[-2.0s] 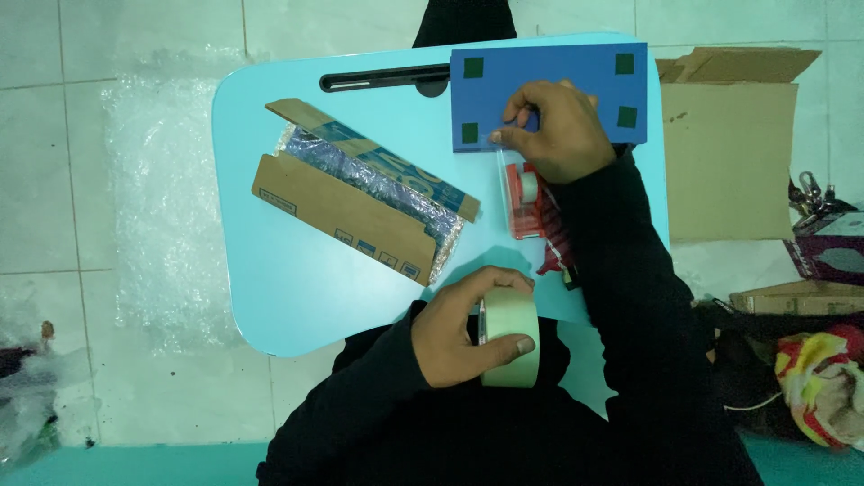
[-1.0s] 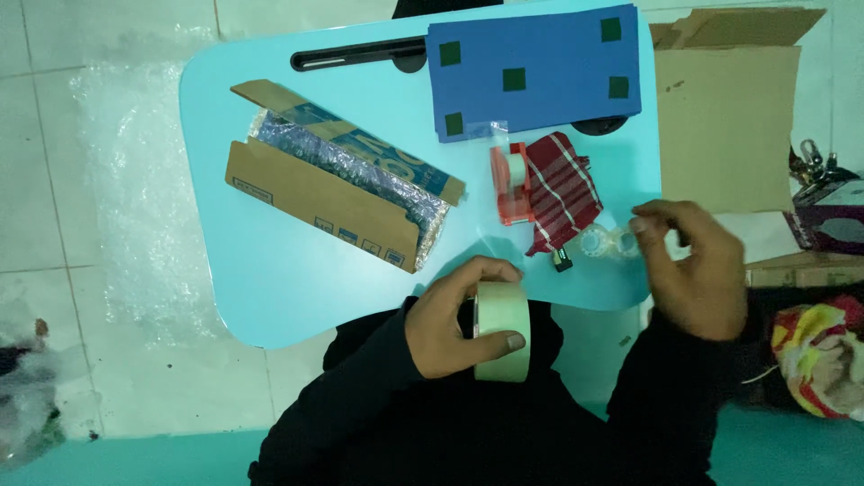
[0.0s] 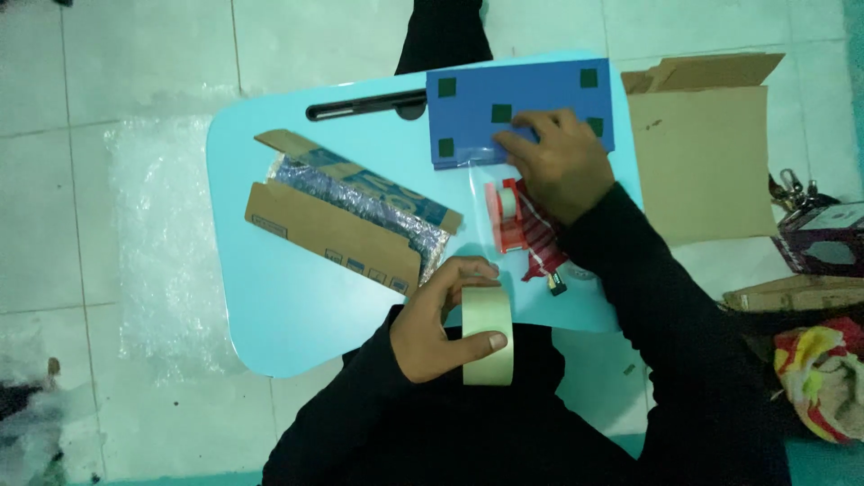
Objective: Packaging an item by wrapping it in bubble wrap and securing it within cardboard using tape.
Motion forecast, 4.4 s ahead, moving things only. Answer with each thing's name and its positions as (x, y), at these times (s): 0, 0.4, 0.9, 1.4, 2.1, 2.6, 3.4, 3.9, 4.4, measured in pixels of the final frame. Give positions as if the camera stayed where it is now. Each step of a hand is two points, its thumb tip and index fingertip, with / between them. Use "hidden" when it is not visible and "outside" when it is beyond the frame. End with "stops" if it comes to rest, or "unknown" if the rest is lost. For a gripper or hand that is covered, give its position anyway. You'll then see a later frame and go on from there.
yellow utility knife: (553, 281) (553, 281) hidden hidden (567, 271) (595, 278) (638, 289) (648, 300) (570, 299)
red tape dispenser: (505, 216) (505, 216) (505, 213) (542, 191) (532, 193) stops
red striped cloth: (540, 236) (540, 236) (541, 204) (584, 194) (575, 204) stops
right hand: (511, 154)/(500, 133) (510, 156)/(500, 131) (504, 247)/(520, 195) (537, 211)/(559, 182) (549, 278)/(582, 264) (549, 254)/(586, 238) (677, 328)/(678, 312) (670, 339)/(664, 316) (594, 328)/(582, 294)

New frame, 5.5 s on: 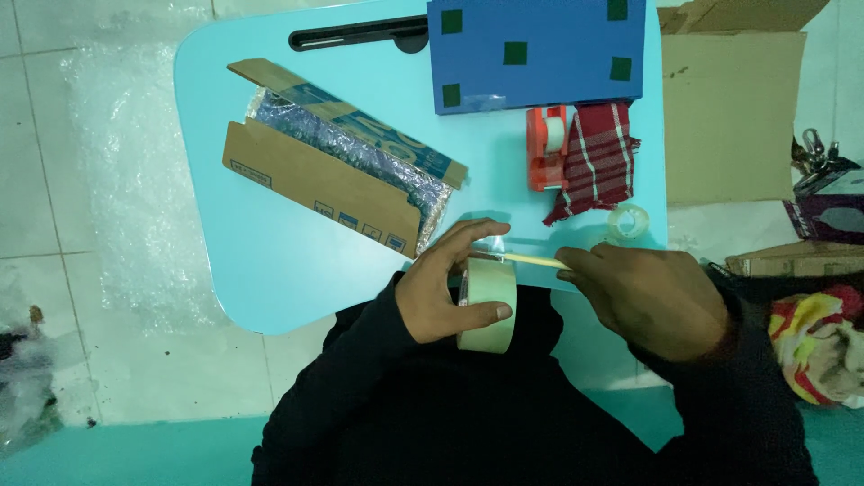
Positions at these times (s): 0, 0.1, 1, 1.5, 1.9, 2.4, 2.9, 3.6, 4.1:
large roll of clear packing tape: (487, 306) (487, 305) (487, 306) (489, 308) (594, 290) (639, 149) (632, 153) (628, 166) (628, 166)
yellow utility knife: (535, 261) (538, 259) (543, 216) (523, 223) stops
strip of clear tape: (487, 171) (487, 170) (489, 160) (484, 158) (482, 160) (488, 162) (490, 164) (494, 171) (511, 169)
left hand: (505, 307)/(507, 228) (505, 306)/(506, 226) (504, 315)/(497, 210) (505, 315)/(507, 221) (487, 277)/(499, 223) (492, 284)/(505, 234) (493, 290)/(505, 238) (487, 274)/(460, 185) (484, 246)/(451, 148)
right hand: (561, 286)/(559, 257) (565, 286)/(564, 257) (560, 257)/(570, 219) (512, 296)/(528, 258) (619, 317)/(642, 276) (602, 190)/(624, 152) (595, 193)/(616, 159) (516, 241)/(520, 226) (531, 214)/(536, 195)

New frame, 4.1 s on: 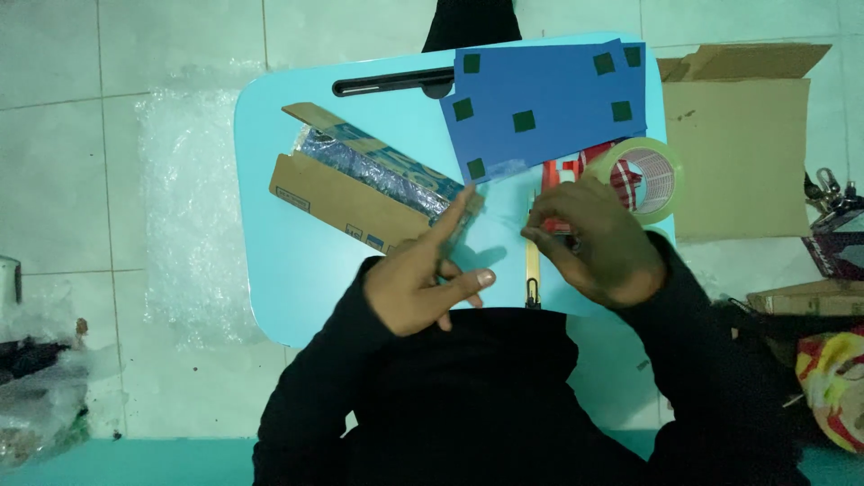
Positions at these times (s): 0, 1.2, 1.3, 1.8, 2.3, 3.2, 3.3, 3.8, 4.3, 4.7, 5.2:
strip of clear tape: (510, 200) (521, 152) (519, 150) (515, 131) (508, 115) (496, 268) (495, 285) (488, 370) (466, 350) (432, 324) (465, 328)
left hand: (484, 266)/(457, 182) (460, 161)/(497, 50) (461, 158)/(498, 49) (460, 157)/(491, 49) (448, 159)/(491, 51) (397, 252)/(438, 246) (412, 264)/(461, 272) (429, 287)/(449, 287) (372, 293)/(391, 290) (369, 372)/(372, 354) (386, 347)/(372, 263)
right hand: (528, 240)/(533, 223) (560, 167)/(571, 148) (558, 167)/(569, 148) (549, 138)/(558, 124) (550, 89)/(560, 75) (589, 344)/(558, 299) (579, 385)/(545, 338) (541, 413)/(543, 377) (541, 398)/(545, 361) (498, 360)/(510, 310) (496, 327)/(490, 305)

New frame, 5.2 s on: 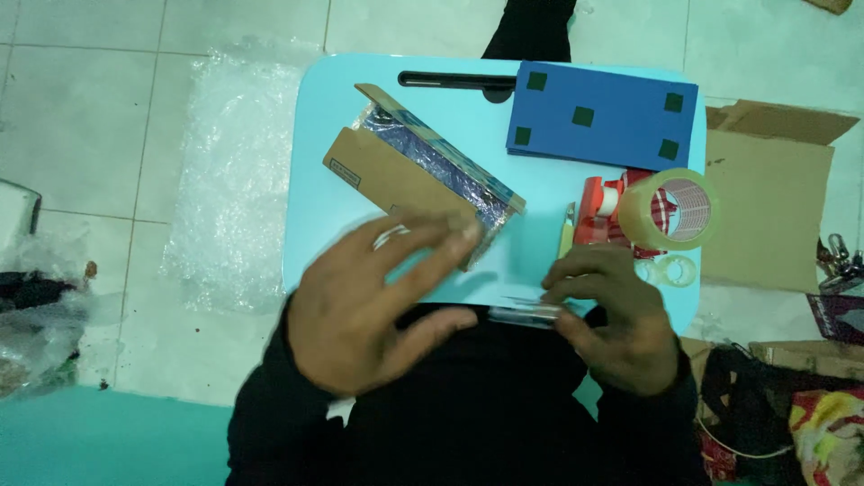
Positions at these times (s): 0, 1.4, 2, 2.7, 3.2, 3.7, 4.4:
cardboard package with bubble-wrapped item: (421, 175) (422, 187) (414, 208) (457, 257) (477, 251) stops
strip of clear tape: (522, 315) (594, 345) (600, 347) (606, 325) (529, 277) (498, 246) (521, 257)
left hand: (466, 311)/(477, 224) (439, 229)/(441, 165) (451, 245)/(444, 192) (471, 245)/(442, 208) (473, 240)/(444, 204) (471, 241)/(447, 198) (465, 242)/(431, 200)
right hand: (552, 318)/(552, 294) (595, 329)/(603, 323) (598, 336)/(608, 327) (620, 327)/(625, 297) (533, 287)/(529, 261) (495, 260)/(494, 242) (523, 250)/(522, 235)

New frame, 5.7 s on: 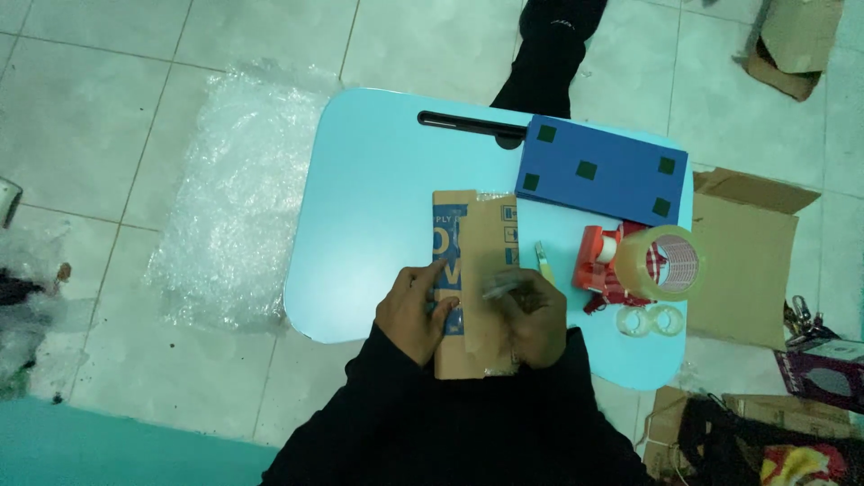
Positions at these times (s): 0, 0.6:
left hand: (455, 302)/(441, 260) (462, 311)/(455, 276)

